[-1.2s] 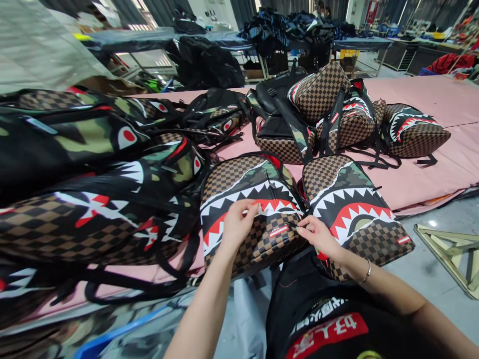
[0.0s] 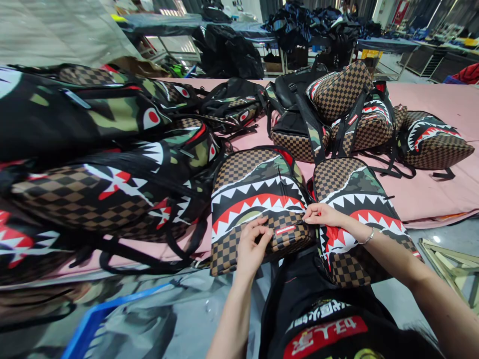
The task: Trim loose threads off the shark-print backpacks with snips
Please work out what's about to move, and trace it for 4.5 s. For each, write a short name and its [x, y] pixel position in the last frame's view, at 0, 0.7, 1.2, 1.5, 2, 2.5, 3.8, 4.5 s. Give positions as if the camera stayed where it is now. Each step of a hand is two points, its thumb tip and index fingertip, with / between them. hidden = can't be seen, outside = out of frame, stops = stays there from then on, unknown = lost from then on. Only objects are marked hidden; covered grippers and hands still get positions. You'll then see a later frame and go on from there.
thread snips with red ribbon: hidden hidden hidden hidden hidden hidden [282, 239] [313, 220]
left hand: [270, 231]/[270, 236] [269, 231]/[270, 237] [268, 231]/[270, 235] [268, 232]/[270, 236] [268, 231]/[270, 236] [268, 231]/[270, 236] [263, 231]/[267, 238] [255, 266]/[258, 268]
right hand: [306, 222]/[307, 222] [290, 228]/[291, 228] [297, 228]/[299, 226] [292, 225]/[295, 222] [290, 227]/[293, 225] [289, 227]/[293, 225] [285, 245]/[285, 240] [314, 223]/[309, 219]

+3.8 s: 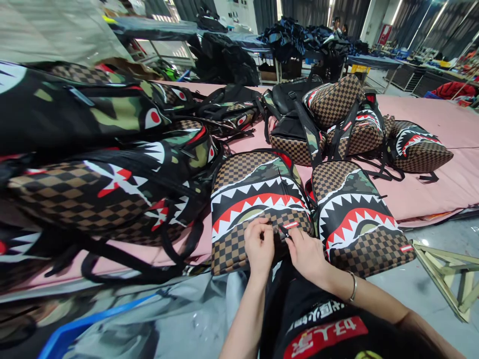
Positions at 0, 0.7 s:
thread snips with red ribbon: [286, 234] [315, 216]
left hand: [268, 227]/[271, 234] [261, 259]/[263, 263]
right hand: [289, 240]/[288, 236] [316, 220]/[311, 215]

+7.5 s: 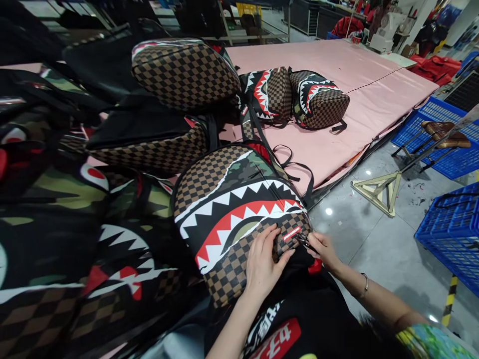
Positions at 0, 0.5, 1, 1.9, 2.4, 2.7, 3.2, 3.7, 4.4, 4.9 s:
checkered shark-print backpack: [239, 219] [242, 218] [241, 212] [245, 211] [243, 212] [243, 212] stops
thread snips with red ribbon: [305, 242] [348, 219] [323, 234] [318, 239] [312, 240] [308, 233] [303, 255] [293, 256] [294, 252] [317, 228]
left hand: [290, 250]/[282, 232] [296, 252]/[286, 235] [308, 227]/[308, 230] [299, 212]/[304, 207] [304, 222]/[303, 227] [303, 217]/[302, 223] [277, 236]/[276, 243] [279, 239]/[279, 249] [277, 242]/[277, 252] [285, 256]/[286, 261]
right hand: [307, 236]/[311, 250] [339, 213]/[337, 231] [324, 240]/[320, 242] [319, 243]/[317, 254] [312, 243]/[313, 253] [310, 238]/[312, 247] [309, 252]/[307, 270] [296, 251]/[293, 269] [296, 247]/[295, 263] [321, 230]/[318, 225]

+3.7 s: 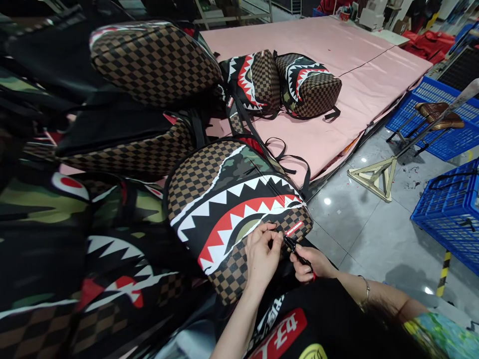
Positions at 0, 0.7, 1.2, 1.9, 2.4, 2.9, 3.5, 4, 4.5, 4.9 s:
thread snips with red ribbon: [294, 249] [295, 245] [316, 219] [312, 215] [311, 216] [315, 216] [303, 225] [301, 228] [313, 213] [313, 210]
left hand: [279, 233]/[280, 243] [277, 237]/[278, 246] [286, 250]/[288, 254] [276, 248]/[277, 248] [274, 249]/[275, 250] stops
right hand: [296, 244]/[295, 261] [296, 240]/[297, 255] [320, 221]/[317, 216] [315, 217]/[309, 217] [316, 218]/[309, 217] [316, 219]/[309, 216] [310, 223]/[304, 221] [304, 225]/[299, 226] [316, 216]/[317, 214] [316, 213]/[316, 212]

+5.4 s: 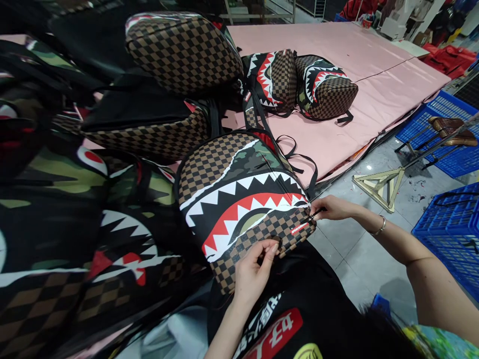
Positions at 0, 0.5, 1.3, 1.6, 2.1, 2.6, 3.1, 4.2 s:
thread snips with red ribbon: [314, 214] [308, 217] [305, 219] [303, 222] [299, 195] hidden hidden hidden
left hand: [276, 248]/[276, 248] [276, 247]/[276, 248] [275, 250]/[276, 250] [273, 251]/[275, 252] [209, 268]/[200, 255] unknown
right hand: [316, 219]/[313, 219] [311, 220]/[307, 222] [308, 222]/[306, 222] [305, 225]/[303, 224] [294, 199]/[292, 198] [268, 150]/[268, 149] [270, 155]/[268, 153] [283, 169]/[283, 168]

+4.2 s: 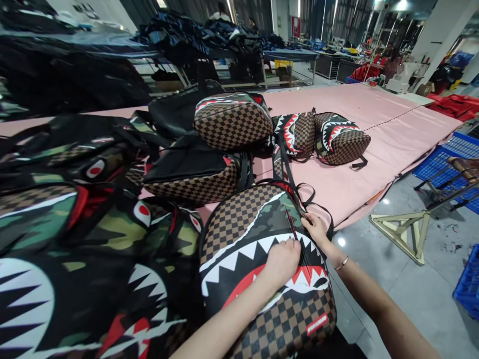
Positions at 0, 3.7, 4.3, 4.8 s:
checkered shark-print backpack: [266, 274] [271, 282] [261, 291] [278, 272]
thread snips with red ribbon: hidden hidden [293, 317] [339, 291]
left hand: [291, 249]/[293, 251] [216, 354]/[230, 325] [244, 331]/[246, 299] unknown
right hand: [302, 220]/[303, 217] [325, 253]/[324, 248] [297, 323]/[294, 317] unknown

